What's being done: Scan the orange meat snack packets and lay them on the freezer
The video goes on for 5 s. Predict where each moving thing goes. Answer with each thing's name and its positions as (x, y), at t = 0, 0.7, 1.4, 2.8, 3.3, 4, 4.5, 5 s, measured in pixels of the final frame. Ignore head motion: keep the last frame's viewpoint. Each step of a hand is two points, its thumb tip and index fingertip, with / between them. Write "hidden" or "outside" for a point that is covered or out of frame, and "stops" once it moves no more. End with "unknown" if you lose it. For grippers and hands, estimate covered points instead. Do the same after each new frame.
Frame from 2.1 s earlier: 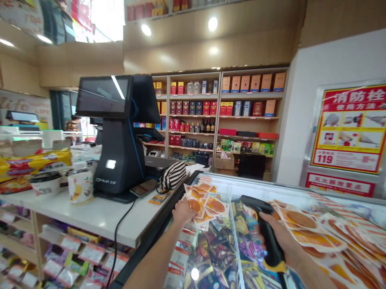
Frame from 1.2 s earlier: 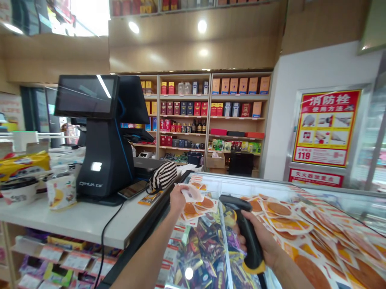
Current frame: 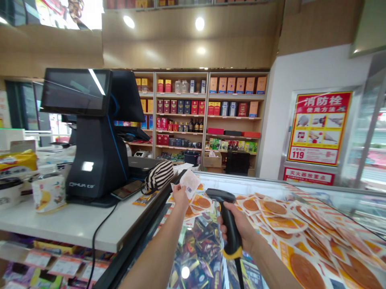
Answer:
black and yellow barcode scanner: (229, 220) (329, 223) (269, 210) (235, 220) (228, 215) (286, 208) (311, 216) (246, 213)
orange meat snack packet: (189, 183) (243, 190) (243, 205) hidden hidden hidden hidden hidden
orange meat snack packet: (201, 202) (201, 202) (201, 202) (188, 204) (203, 197) (226, 187) (250, 203) (232, 210)
left hand: (185, 186)/(183, 184) (236, 197)/(239, 196) (199, 207)/(195, 200) (191, 198)/(193, 201) unknown
right hand: (223, 203)/(221, 217) (315, 209)/(317, 217) (264, 200)/(264, 211) (229, 205)/(228, 219) (224, 199)/(220, 207) (279, 196)/(277, 203) (301, 203)/(299, 210) (240, 200)/(240, 208)

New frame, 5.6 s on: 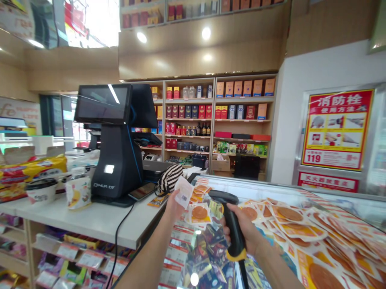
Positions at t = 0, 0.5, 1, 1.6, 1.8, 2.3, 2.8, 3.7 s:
black and yellow barcode scanner: (232, 222) (235, 222) (289, 213) (287, 217) (261, 218) (241, 225) (235, 215) (306, 214)
orange meat snack packet: (183, 193) (190, 186) (217, 197) (247, 209) (247, 209) hidden hidden hidden
orange meat snack packet: (200, 213) (200, 213) (200, 213) (200, 213) (201, 214) (198, 216) (194, 190) (252, 206)
left hand: (180, 190)/(187, 188) (189, 185)/(192, 181) unknown
right hand: (227, 206)/(224, 222) (231, 206)/(228, 220) (283, 201)/(282, 210) (279, 204)/(280, 214) (254, 204)/(253, 212) (235, 209)/(235, 222) (230, 199)/(226, 207) (297, 201)/(296, 208)

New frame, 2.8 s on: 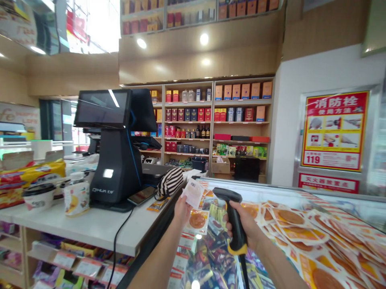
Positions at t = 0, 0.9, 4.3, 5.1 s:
black and yellow barcode scanner: (235, 218) (306, 216) (258, 217) (267, 216)
orange meat snack packet: (194, 193) (252, 209) hidden hidden
left hand: (188, 196)/(188, 191) (249, 205)/(254, 201) (196, 212)/(197, 203) (218, 198)/(214, 194)
right hand: (230, 203)/(226, 211) (296, 203)/(296, 210) (252, 206)/(252, 218) (261, 210)/(260, 223)

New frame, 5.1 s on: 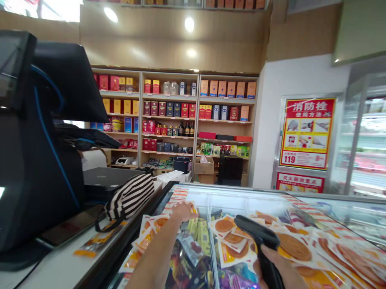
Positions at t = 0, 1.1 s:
black and yellow barcode scanner: (267, 255) outside
orange meat snack packet: (188, 210) (165, 225)
left hand: (198, 216)/(194, 209) (158, 228)/(162, 232)
right hand: (258, 245)/(257, 269) (239, 264)/outside

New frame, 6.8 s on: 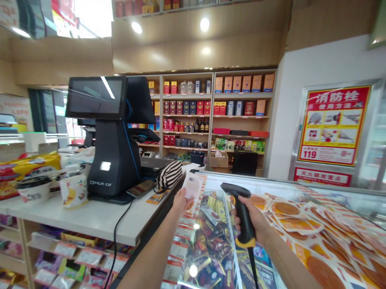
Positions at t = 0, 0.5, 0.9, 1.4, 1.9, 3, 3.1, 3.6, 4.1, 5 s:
black and yellow barcode scanner: (242, 212) (252, 209) (278, 206) (318, 215) (250, 209) (243, 214) (253, 213) (298, 215) (271, 211) (242, 214)
orange meat snack packet: (192, 186) (208, 190) (233, 195) (269, 203) hidden hidden hidden hidden hidden hidden
orange meat snack packet: hidden (185, 203) (185, 203) (185, 203) (183, 202) (199, 185) (203, 186) (220, 193) (237, 201) hidden
orange meat snack packet: hidden hidden (192, 192) (192, 192) (192, 192) (192, 192) (192, 192) (192, 192) (192, 192) (190, 201)
left hand: (185, 188)/(188, 187) (202, 189)/(205, 188) unknown
right hand: (237, 198)/(235, 208) (246, 195)/(244, 204) (272, 195)/(272, 202) (307, 201)/(307, 208) (245, 197)/(245, 204) (236, 200)/(234, 212) (247, 199)/(247, 210) (290, 202)/(290, 214) (264, 199)/(264, 209) (236, 200)/(236, 212)

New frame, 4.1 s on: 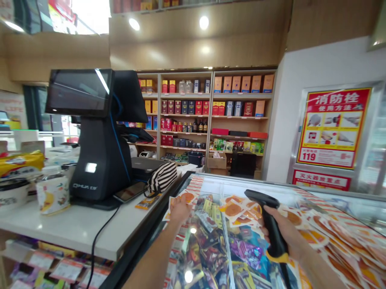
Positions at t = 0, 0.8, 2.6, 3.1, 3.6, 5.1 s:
black and yellow barcode scanner: (270, 223) (238, 226) (298, 228) (240, 224) (231, 228) (310, 230)
orange meat snack packet: (186, 197) (182, 208) (238, 208) hidden hidden hidden
orange meat snack packet: (176, 204) (176, 204) (176, 204) (177, 220) (187, 202) (250, 210)
left hand: (190, 206)/(188, 197) (185, 208)/(184, 208) (229, 215)/(221, 200) (183, 225)/(182, 220) (188, 197)/(189, 194) (247, 218)/(232, 196)
right hand: (263, 208)/(262, 220) (232, 209)/(231, 224) (287, 213)/(289, 224) (235, 210)/(235, 220) (226, 210)/(224, 225) (299, 214)/(300, 227)

